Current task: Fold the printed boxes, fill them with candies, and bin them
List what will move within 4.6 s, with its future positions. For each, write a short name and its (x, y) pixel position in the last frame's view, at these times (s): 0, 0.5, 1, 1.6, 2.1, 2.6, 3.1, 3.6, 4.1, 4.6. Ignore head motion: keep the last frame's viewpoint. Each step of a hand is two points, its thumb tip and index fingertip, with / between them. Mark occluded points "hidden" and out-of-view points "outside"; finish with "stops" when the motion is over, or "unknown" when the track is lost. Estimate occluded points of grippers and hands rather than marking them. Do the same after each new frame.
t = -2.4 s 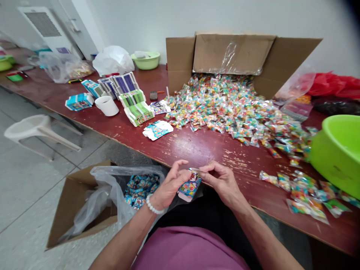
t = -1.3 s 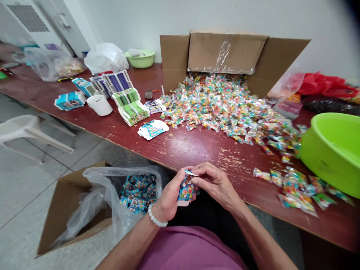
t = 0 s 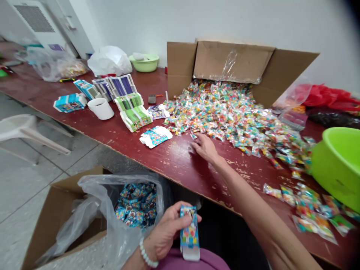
blue printed candy box: (189, 231) (164, 229) (175, 192) (189, 197) (187, 205) (201, 204) (190, 205) hidden hidden hidden
blue printed candy box: (156, 136) (156, 136) (156, 136) (156, 136) (156, 136) (156, 136) (156, 136) (156, 136) (157, 135) (177, 160)
left hand: (193, 217)/(191, 211) (166, 235)/(169, 226) (181, 195)/(181, 184) (196, 205)/(195, 193) (188, 188)/(191, 187) unknown
right hand: (193, 143)/(193, 135) (202, 140)/(200, 139) (199, 142)/(196, 141) (196, 183)/(192, 170) (191, 196)/(188, 186) (200, 197)/(198, 191) (195, 203)/(194, 198) (194, 168)/(193, 165) (196, 165)/(194, 165) (199, 162)/(198, 156)

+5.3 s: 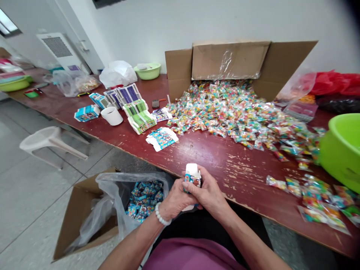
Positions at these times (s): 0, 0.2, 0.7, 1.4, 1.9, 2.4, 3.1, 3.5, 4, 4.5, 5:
blue printed candy box: (192, 182) (188, 184) (191, 180) (190, 193) (188, 191) (184, 194) (183, 213) (186, 203) (190, 192) (205, 195) (200, 197)
small wrapped candy: hidden hidden hidden hidden hidden hidden hidden hidden (241, 135) (211, 177) hidden
left hand: (205, 201)/(202, 193) (204, 192)/(202, 187) (193, 183)/(182, 164) (191, 181)/(186, 174) (185, 170)/(200, 188) (180, 171)/(197, 188) (184, 210)/(184, 201) unknown
right hand: (184, 182)/(187, 169) (188, 178)/(185, 170) (195, 172)/(198, 163) (195, 177)/(196, 179) (192, 176)/(193, 178) (188, 183)/(185, 186) (269, 138)/(283, 136) (228, 138)/(231, 135) (237, 131)/(234, 134) (214, 170)/(214, 172) (208, 182)/(206, 178)

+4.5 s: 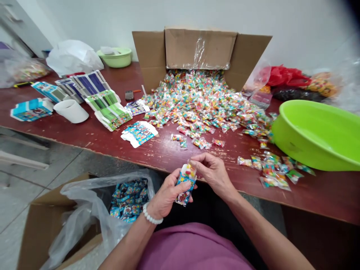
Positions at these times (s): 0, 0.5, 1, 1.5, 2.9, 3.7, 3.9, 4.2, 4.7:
blue printed candy box: (185, 185) (181, 188) (178, 191) (177, 192) (169, 194) hidden hidden hidden hidden
blue printed candy box: (140, 133) (140, 133) (140, 133) (140, 133) (140, 133) (142, 133) (143, 133) (165, 164) (175, 186)
left hand: (194, 181)/(194, 174) (184, 172)/(189, 178) (179, 174)/(185, 179) (179, 173)/(183, 175) (168, 173)/(176, 171) (143, 139)/(137, 136) (143, 140)/(136, 136) (159, 166)/(150, 168) (187, 211)/(186, 200)
right hand: (192, 160)/(193, 162) (187, 172)/(186, 169) (182, 178)/(182, 176) (182, 182)/(181, 182) (168, 190)/(167, 182) (185, 165)/(184, 162) (186, 165)/(185, 163) (178, 166)/(180, 158) (165, 198)/(170, 172)

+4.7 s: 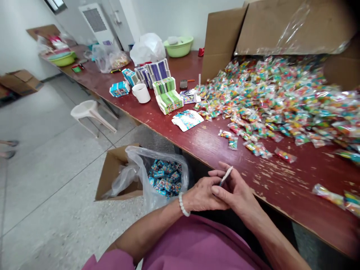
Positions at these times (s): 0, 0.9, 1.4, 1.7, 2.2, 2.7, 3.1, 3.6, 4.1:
blue printed candy box: (224, 180) (218, 178) (222, 188) (219, 190) (216, 185) (214, 186) (214, 200) (190, 195) (216, 177)
small wrapped candy: (233, 143) (233, 143) (233, 143) (233, 143) (233, 143) (233, 143) (232, 142) (234, 146) (225, 166)
left hand: (232, 209)/(232, 199) (226, 180)/(210, 160) (223, 177)/(216, 171) (221, 176)/(213, 170) (212, 161)/(226, 172) (215, 164)/(225, 169) (221, 192)/(219, 185) (189, 202)/(190, 195) (222, 185)/(223, 176)
right hand: (213, 187)/(218, 165) (224, 171)/(226, 162) (228, 169)/(225, 174) (224, 174)/(222, 174) (223, 172)/(224, 176) (223, 177)/(219, 181) (235, 141)/(233, 134) (236, 139)/(240, 141) (229, 161)/(232, 165)

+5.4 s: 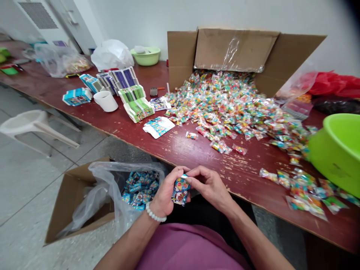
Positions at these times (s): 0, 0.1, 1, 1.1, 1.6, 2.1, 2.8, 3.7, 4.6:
blue printed candy box: (159, 127) (159, 127) (159, 127) (159, 127) (164, 128) (189, 179) (196, 175) (194, 184) (191, 183)
left hand: (183, 169)/(190, 169) (182, 167)/(192, 167) (154, 151)/(152, 145) (157, 138)/(153, 131) (165, 133)/(160, 133) (200, 194)/(200, 193) (199, 176)/(197, 171) (195, 174)/(190, 167) (189, 165)/(199, 166)
right hand: (187, 179)/(187, 180) (186, 178)/(189, 179) (193, 171)/(193, 162) (195, 169)/(194, 162) (196, 165)/(197, 159) (188, 172)/(189, 159) (196, 167)/(192, 160) (198, 170)/(199, 168) (196, 172)/(195, 176)

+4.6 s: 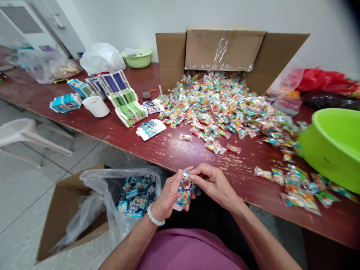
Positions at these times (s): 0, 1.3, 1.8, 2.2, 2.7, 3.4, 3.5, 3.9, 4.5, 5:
blue printed candy box: (184, 191) (169, 199) (154, 225) (177, 194) (179, 196) (175, 197) (176, 196) (175, 196) hidden hidden
small wrapped candy: (186, 137) (181, 138) (192, 148) (186, 176) hidden hidden hidden hidden hidden hidden
left hand: (183, 171)/(194, 170) (178, 196)/(175, 185) (152, 233)/(158, 219) (181, 199)/(182, 190) (178, 179)/(186, 183) (176, 171)/(185, 177) (176, 172)/(186, 176) (178, 174)/(188, 174) (143, 157)/(141, 149) (154, 134)/(148, 132)
right hand: (190, 178)/(189, 181) (183, 138)/(180, 134) (189, 147)/(193, 149) (186, 175)/(190, 177) (190, 177)/(186, 180) (185, 186)/(181, 189) (184, 183)/(182, 186) (181, 185)/(181, 188) (196, 169)/(197, 159) (196, 168)/(195, 162)

